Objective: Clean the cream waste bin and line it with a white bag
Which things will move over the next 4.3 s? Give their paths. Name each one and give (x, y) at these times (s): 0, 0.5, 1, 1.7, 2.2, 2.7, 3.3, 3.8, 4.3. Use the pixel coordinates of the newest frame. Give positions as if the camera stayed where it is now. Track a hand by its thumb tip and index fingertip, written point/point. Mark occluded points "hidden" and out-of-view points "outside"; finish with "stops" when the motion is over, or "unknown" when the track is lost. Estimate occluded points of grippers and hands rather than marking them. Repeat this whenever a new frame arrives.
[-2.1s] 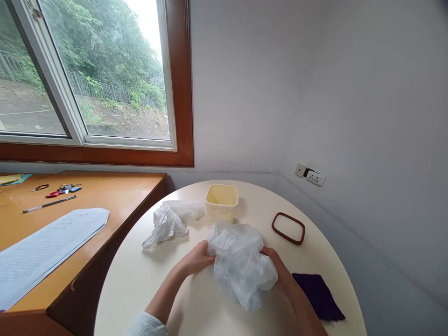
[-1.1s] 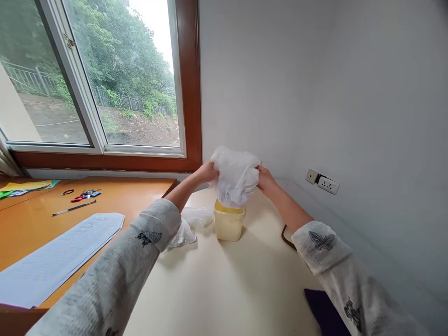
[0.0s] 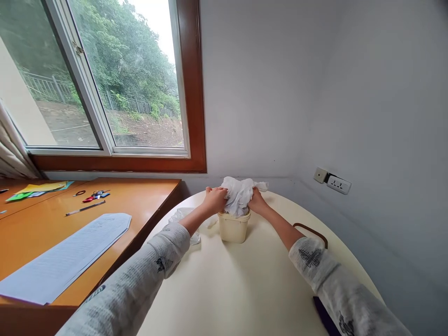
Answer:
white plastic bin liner: (238, 195) (236, 197) (239, 228) (235, 208) (231, 215) (235, 220) (235, 221) (231, 216) (233, 214)
cream waste bin: (234, 225) (234, 225) (236, 259) (234, 271) stops
left hand: (225, 199)/(225, 199) (230, 207)/(229, 201) (226, 232)/(226, 237) (222, 168)/(220, 174) (227, 169)/(230, 172) (234, 194)/(244, 179) (226, 172)/(224, 187) (214, 187)/(213, 188) unknown
right hand: (244, 199)/(240, 191) (242, 196)/(239, 187) (249, 210)/(242, 212) (245, 162)/(245, 165) (242, 159)/(243, 174) (236, 174)/(233, 178) (229, 187)/(230, 185) (241, 183)/(243, 182) (287, 186)/(288, 187)

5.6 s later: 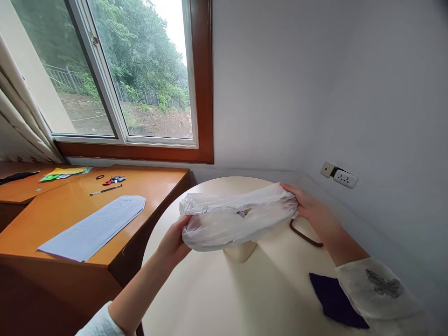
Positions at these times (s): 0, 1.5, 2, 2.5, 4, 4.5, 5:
white plastic bin liner: (238, 217) (236, 225) (246, 240) (243, 238) (246, 252) (249, 249) (249, 246)
cream waste bin: (239, 245) (239, 245) (239, 245) (239, 245) (252, 232) (264, 226) (261, 235)
left hand: (195, 217)/(198, 212) (205, 222)/(211, 227) (227, 264)/(229, 257) (214, 256)/(221, 231) (228, 230)/(228, 233) (238, 231)/(221, 204) (256, 250)/(235, 216)
right hand: (280, 185)/(274, 188) (276, 213)/(272, 206) (275, 232)/(264, 222) (266, 219)/(261, 212) unknown

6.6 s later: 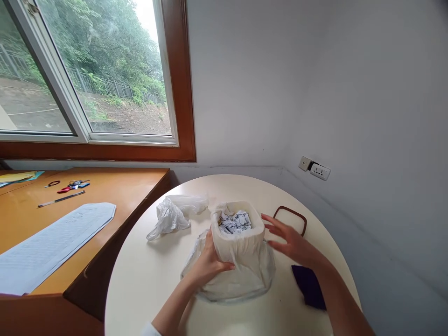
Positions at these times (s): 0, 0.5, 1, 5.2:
left hand: (234, 266)/(219, 222) (229, 260)/(206, 221) (233, 265)/(212, 222) (232, 255)/(214, 221)
right hand: (268, 241)/(261, 216) (232, 224)/(222, 226) (230, 233)/(225, 235) (253, 232)/(245, 229)

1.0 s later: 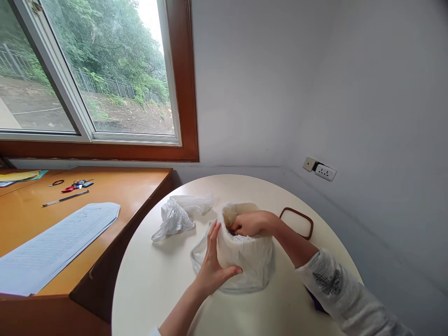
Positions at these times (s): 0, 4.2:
left hand: (242, 268)/(219, 224) (240, 257)/(220, 222)
right hand: (237, 235)/(232, 237) (260, 234)/(251, 230)

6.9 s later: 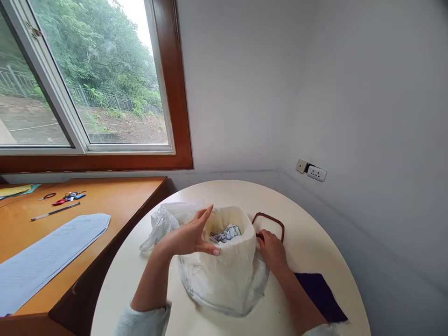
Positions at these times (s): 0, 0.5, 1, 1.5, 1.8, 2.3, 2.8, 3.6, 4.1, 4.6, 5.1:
brown bin rim ring: (268, 230) (272, 231) (262, 220) (220, 192) (209, 196) (222, 210) (230, 218) (234, 223) stops
right hand: (262, 238)/(259, 237) (262, 240)/(260, 241) (266, 227)/(263, 223) (226, 215)/(219, 214) (216, 220)/(209, 219) (245, 202)/(242, 186) (255, 206)/(250, 202) (258, 216)/(259, 222) (254, 214)/(253, 216) (254, 214)/(248, 215) (253, 214)/(249, 218)

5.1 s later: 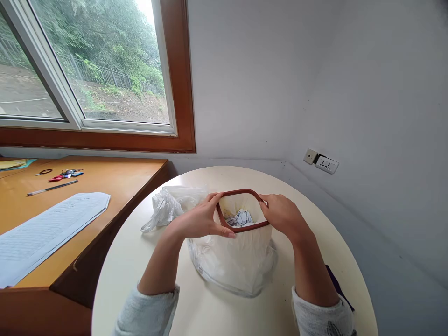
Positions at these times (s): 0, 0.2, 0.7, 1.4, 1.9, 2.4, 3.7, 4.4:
white plastic bin liner: (235, 247) (235, 247) (235, 247) (235, 247) (235, 247) (236, 239) (235, 219) (231, 198)
cream waste bin: (241, 234) (241, 234) (241, 234) (241, 234) (241, 234) (238, 231) (235, 211) (229, 193)
brown bin rim ring: (242, 211) (242, 211) (240, 211) (239, 211) (239, 211) (237, 207) (234, 189) (228, 175)
left hand: (233, 234)/(228, 193) (232, 233)/(228, 193) (234, 235)/(228, 195) (236, 229)/(229, 193) (240, 225)/(225, 189) (242, 217)/(222, 191) (244, 206)/(241, 201) (238, 187)/(234, 185)
right hand: (264, 202)/(259, 206) (265, 202)/(259, 207) (257, 203)/(253, 199) (244, 205)/(247, 189) (244, 202)/(246, 189) (246, 201)/(243, 186) (293, 269)/(297, 250) unknown

